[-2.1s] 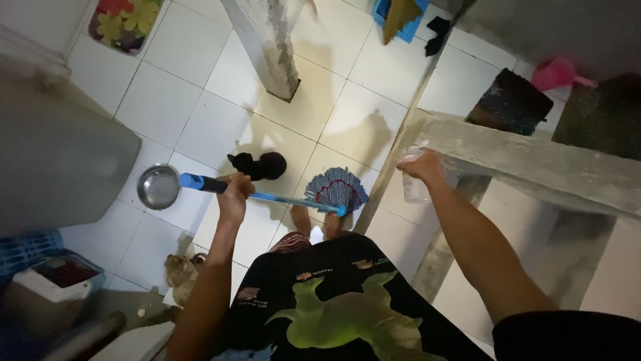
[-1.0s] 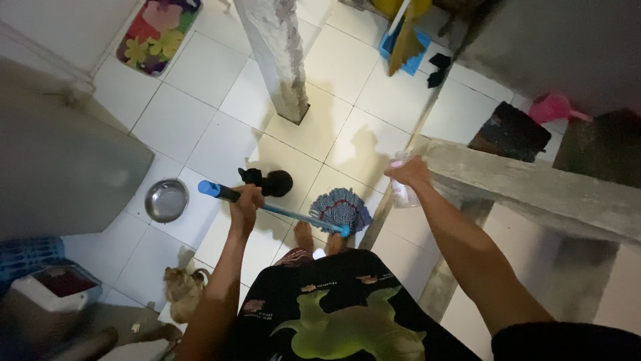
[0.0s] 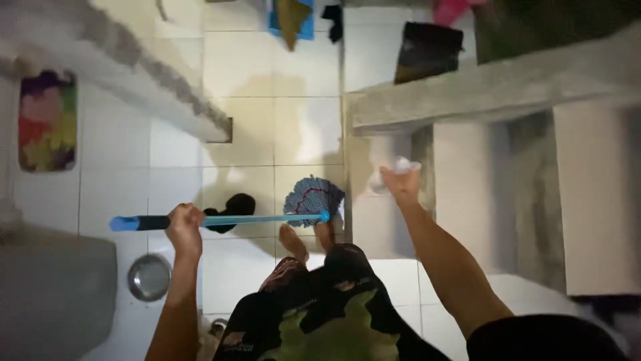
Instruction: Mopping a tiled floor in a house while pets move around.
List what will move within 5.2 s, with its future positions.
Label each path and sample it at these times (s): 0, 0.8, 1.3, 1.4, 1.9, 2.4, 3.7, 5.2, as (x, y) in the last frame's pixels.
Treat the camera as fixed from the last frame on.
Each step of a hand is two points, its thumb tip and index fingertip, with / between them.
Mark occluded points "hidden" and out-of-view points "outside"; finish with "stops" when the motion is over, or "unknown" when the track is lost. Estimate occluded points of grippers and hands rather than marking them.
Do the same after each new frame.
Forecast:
blue-handled string mop: (255, 219) (285, 171) (315, 168) (331, 166) (296, 93) (219, 40) (333, 157) outside
clear plastic bottle with pink label: (393, 175) (463, 215) (459, 220) (459, 220) (459, 220) (459, 220) (459, 220) hidden
left hand: (189, 204)/(188, 219) (220, 142)/(219, 155) (319, 156)/(314, 155) (346, 165)/(340, 164) (322, 110)/(314, 102) (248, 68)/(252, 53) (345, 170)/(341, 171) outside
right hand: (381, 172)/(400, 174) (437, 233)/(448, 223) (400, 172)/(397, 161) (363, 148)/(360, 123) (302, 16)/(307, 42) outside (345, 126)/(350, 149) outside

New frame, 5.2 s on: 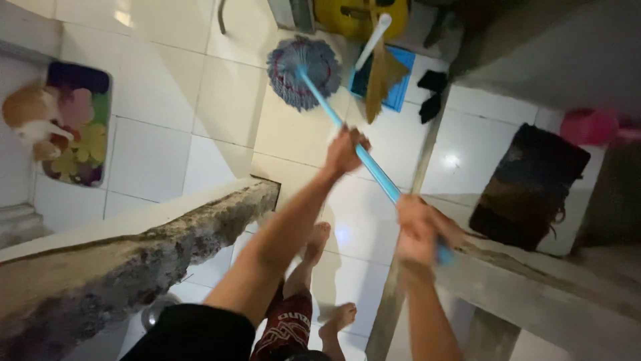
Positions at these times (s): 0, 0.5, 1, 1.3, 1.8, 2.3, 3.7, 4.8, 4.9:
blue-handled string mop: (337, 120) (341, 169) (334, 115) (330, 172) (344, 88) (336, 171) (353, 114) (354, 163) (351, 168)
left hand: (368, 144)/(364, 147) (386, 176)/(381, 184) (374, 146)/(370, 149) (379, 180)/(374, 187) (382, 126)/(382, 125) (389, 181)/(382, 188) (397, 140)/(390, 143) (394, 166)/(384, 173) (391, 175)/(382, 183)
right hand: (424, 210)/(419, 227) (513, 228)/(508, 249) (459, 216)/(456, 232) (513, 219)/(506, 248) (454, 186)/(445, 205) (530, 204)/(528, 234) (492, 203)/(486, 231) (525, 210)/(520, 234) (524, 223)/(520, 246)

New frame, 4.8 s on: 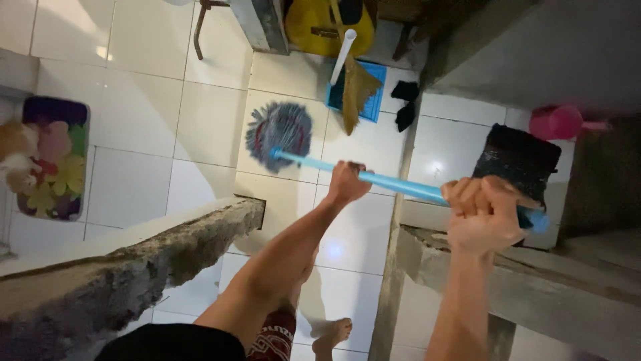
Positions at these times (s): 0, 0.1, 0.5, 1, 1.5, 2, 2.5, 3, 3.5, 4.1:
blue-handled string mop: (325, 166) (324, 172) (318, 136) (308, 200) (303, 188) (375, 197) (381, 209) (362, 223) (445, 228) (426, 221)
left hand: (368, 168)/(359, 176) (366, 177)/(358, 186) (348, 160)/(342, 160) (355, 206)/(353, 209) (356, 197)/(348, 203) (433, 231)/(428, 224) (429, 244)/(417, 235) (402, 249)/(401, 243) (467, 269)/(467, 267) (448, 251)/(444, 246)
right hand: (485, 190)/(485, 214) (487, 204)/(488, 227) (394, 238)/(389, 251) (470, 250)/(475, 275) (465, 250)/(469, 273) (565, 284)/(547, 304) (607, 340)/(575, 340) (559, 345)/outside outside outside

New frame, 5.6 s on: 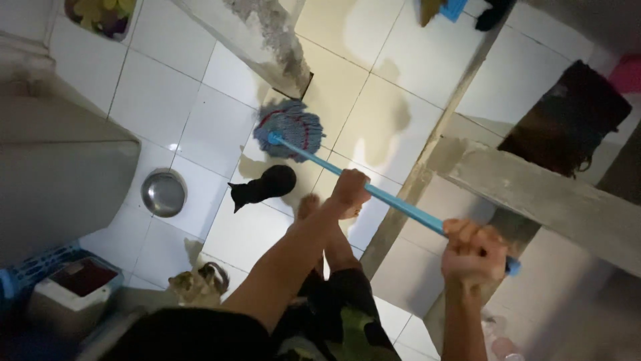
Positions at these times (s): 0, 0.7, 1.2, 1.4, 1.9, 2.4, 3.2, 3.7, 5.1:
blue-handled string mop: (330, 167) (369, 220) (314, 198) (365, 230) (351, 229) (317, 200) (364, 224) (360, 225) (355, 137)
left hand: (372, 192)/(366, 190) (403, 258)/(401, 254) (352, 223)/(346, 222) (402, 269)/(403, 261) (383, 263)/(383, 259) (343, 228)/(341, 225) (390, 260)/(390, 256) (387, 248)/(388, 239) (377, 169)/(371, 168)
right hand: (589, 315)/(572, 324) outside (438, 328)/(427, 334) outside outside (438, 346)/(415, 352) outside outside (434, 273)/(420, 285)

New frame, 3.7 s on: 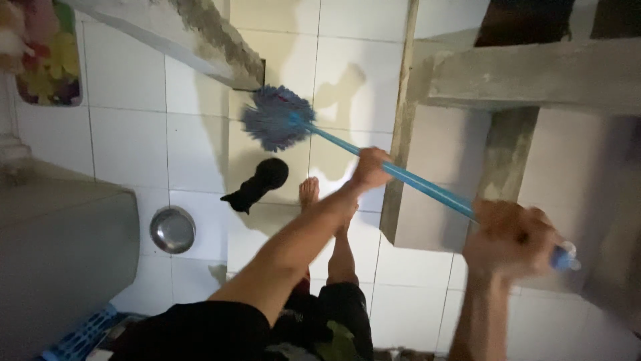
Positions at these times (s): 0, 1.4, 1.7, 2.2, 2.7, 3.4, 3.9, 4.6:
blue-handled string mop: (349, 147) (308, 59) (317, 89) (331, 99) (378, 136) (294, 144) (396, 147) (344, 149)
left hand: (391, 172)/(389, 164) (350, 95)/(343, 97) (366, 117)/(362, 115) (384, 129)/(384, 121) (432, 168)/(425, 168) (347, 168)/(345, 167) (447, 185)/(443, 179) (389, 178)/(388, 168)
right hand: (539, 221)/(512, 245) (425, 138)/(419, 162) (482, 133)/(456, 163) (515, 133)/(491, 168) (543, 204)/(527, 223) (475, 193)/(451, 209) (622, 256)/(590, 266) (555, 216)/(516, 230)

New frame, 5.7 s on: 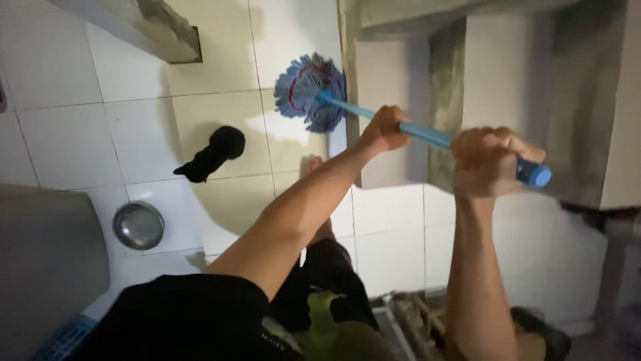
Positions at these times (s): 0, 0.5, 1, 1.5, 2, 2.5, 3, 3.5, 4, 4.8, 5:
blue-handled string mop: (365, 113) (342, 204) (358, 170) (367, 209) (371, 172) (329, 175) (321, 195) (340, 164) (295, 156) (246, 172) (269, 204)
clear plastic bottle with pink label: (491, 143) (491, 143) (491, 143) (491, 143) (491, 143) (491, 143) (491, 143) (491, 143) (491, 143) (442, 169) (424, 195)
left hand: (410, 131)/(403, 135) (392, 211)/(386, 211) (401, 189)/(394, 184) (409, 211)/(403, 213) (408, 189)/(404, 190) (374, 185)/(369, 187) (369, 193)/(365, 186) (349, 170)/(347, 168) (287, 142)/(283, 157) (271, 158)/(269, 169) (288, 187)/(287, 193)
right hand: (512, 143)/(488, 155) (496, 259)/(489, 275) (473, 266)/(457, 273) (523, 253)/(513, 274) (510, 255)/(488, 261) (480, 229)/(457, 232) (455, 245)/(444, 256) (484, 215)/(503, 191) (469, 159)/(497, 166) (432, 170)/(449, 162) (414, 197)/(435, 186)

